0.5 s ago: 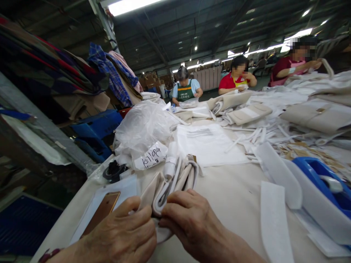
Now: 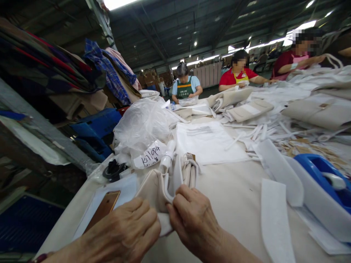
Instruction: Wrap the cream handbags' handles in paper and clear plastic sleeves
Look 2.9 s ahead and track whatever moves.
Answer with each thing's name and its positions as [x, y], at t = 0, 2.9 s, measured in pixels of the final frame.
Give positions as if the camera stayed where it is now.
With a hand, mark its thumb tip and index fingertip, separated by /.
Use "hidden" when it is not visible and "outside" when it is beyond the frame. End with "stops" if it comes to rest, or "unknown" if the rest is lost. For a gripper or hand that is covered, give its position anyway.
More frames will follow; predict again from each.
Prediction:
cream handbag: [167, 199] [199, 217]
left hand: [153, 229]/[156, 237] [224, 206]/[222, 209]
right hand: [172, 203]/[173, 218] [241, 260]/outside

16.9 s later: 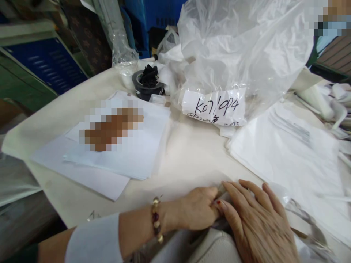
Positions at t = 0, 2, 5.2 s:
cream handbag: [225, 241] outside hidden
left hand: [224, 207]/[231, 211] [186, 216]/[203, 214] unknown
right hand: [226, 202]/[217, 191] outside outside

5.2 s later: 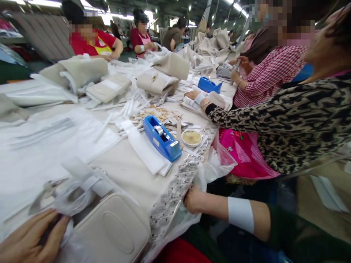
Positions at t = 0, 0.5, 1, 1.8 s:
cream handbag: hidden hidden [100, 240] outside
small clear plastic sleeve: hidden hidden [175, 206] [59, 228]
right hand: [179, 206]/[180, 208] [176, 207]/[179, 206] [169, 196]/[170, 190] [68, 207]/[87, 203]

